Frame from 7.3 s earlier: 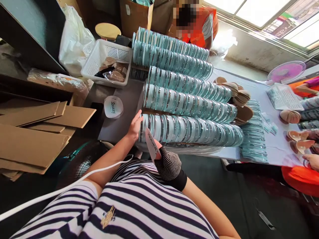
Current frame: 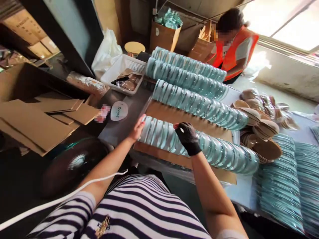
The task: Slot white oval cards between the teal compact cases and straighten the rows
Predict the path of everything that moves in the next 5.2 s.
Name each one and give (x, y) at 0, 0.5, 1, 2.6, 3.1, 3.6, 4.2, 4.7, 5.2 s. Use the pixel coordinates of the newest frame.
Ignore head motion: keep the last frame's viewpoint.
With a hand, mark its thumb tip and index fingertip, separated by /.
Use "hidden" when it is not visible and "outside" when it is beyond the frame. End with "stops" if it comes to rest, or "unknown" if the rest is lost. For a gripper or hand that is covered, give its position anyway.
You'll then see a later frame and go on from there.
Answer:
right hand: (177, 126)/(175, 127) (151, 118)/(153, 117) (145, 123)/(147, 121) (142, 136)/(142, 136) (142, 145)/(142, 142) (137, 147)/(135, 146) (134, 148)/(134, 146) (158, 127)/(159, 128) (159, 127)/(159, 129)

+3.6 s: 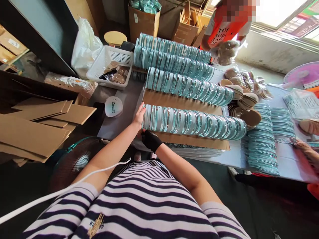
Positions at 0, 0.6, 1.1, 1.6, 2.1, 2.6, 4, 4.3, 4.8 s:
left hand: (145, 106)/(143, 102) (144, 108)/(143, 103) (154, 115)/(154, 107) (154, 117)/(155, 110) (156, 118)/(158, 110) (166, 124)/(168, 113) (176, 124)/(178, 114) (175, 125)/(177, 114) (187, 129)/(189, 117)
right hand: (140, 136)/(137, 136) (137, 138)/(137, 136) (158, 113)/(158, 114) (158, 113)/(158, 115) (160, 133)/(160, 132) (169, 110)/(168, 110) (179, 132)/(178, 133) (174, 141)/(172, 139) (189, 115)/(188, 112)

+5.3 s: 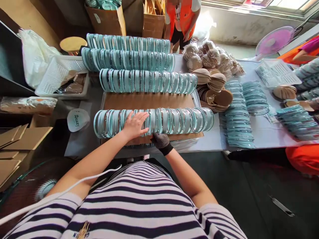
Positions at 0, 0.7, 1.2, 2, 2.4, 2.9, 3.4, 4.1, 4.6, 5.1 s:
left hand: (147, 128)/(149, 115) (160, 128)/(162, 114) (160, 129)/(162, 115) (166, 126)/(168, 113) (172, 127)/(172, 113) (172, 126)/(172, 114) (181, 129)/(183, 114) (183, 128)/(185, 115) (192, 129)/(192, 115) (193, 128)/(193, 115)
right hand: (151, 137)/(152, 136) (162, 112)/(164, 108) unknown

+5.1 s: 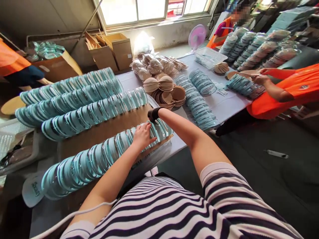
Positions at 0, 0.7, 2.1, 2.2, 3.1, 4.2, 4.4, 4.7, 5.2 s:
white oval beauty cards: (34, 189) (34, 189) hidden hidden (31, 180) outside outside outside (42, 167)
left hand: (156, 135)/(151, 123) (155, 136)/(152, 124) (167, 132)/(163, 119) (160, 133)/(158, 123) (58, 172)/(29, 182) outside outside outside (42, 175)/(52, 165)

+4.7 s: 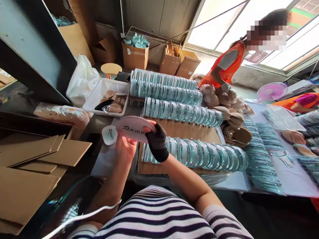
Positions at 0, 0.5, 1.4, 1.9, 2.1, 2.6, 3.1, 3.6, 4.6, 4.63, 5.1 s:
white oval beauty cards: (136, 129) (180, 145) (207, 156) (225, 173) (230, 167) (228, 173) (213, 156) (212, 155) (239, 143) (239, 143) (236, 143)
single white oval beauty card: hidden hidden hidden hidden hidden hidden (216, 155) (241, 156) (243, 163) (242, 164) hidden
left hand: (122, 130)/(125, 126) (173, 149)/(170, 144) (205, 156)/(199, 150) (222, 173)/(215, 168) (223, 175)/(215, 173) (223, 170)/(218, 166) (211, 159)/(204, 151) (215, 159)/(207, 148) (232, 145)/(230, 140) stops
right hand: (143, 129)/(142, 125) (188, 142)/(185, 138) (226, 159)/(219, 148) (237, 175)/(221, 168) (239, 175)/(224, 168) (244, 183)/(222, 173) (229, 161)/(221, 151) (243, 166)/(236, 160) (252, 174)/(246, 174) (249, 172)/(245, 173) (239, 167)/(234, 168)

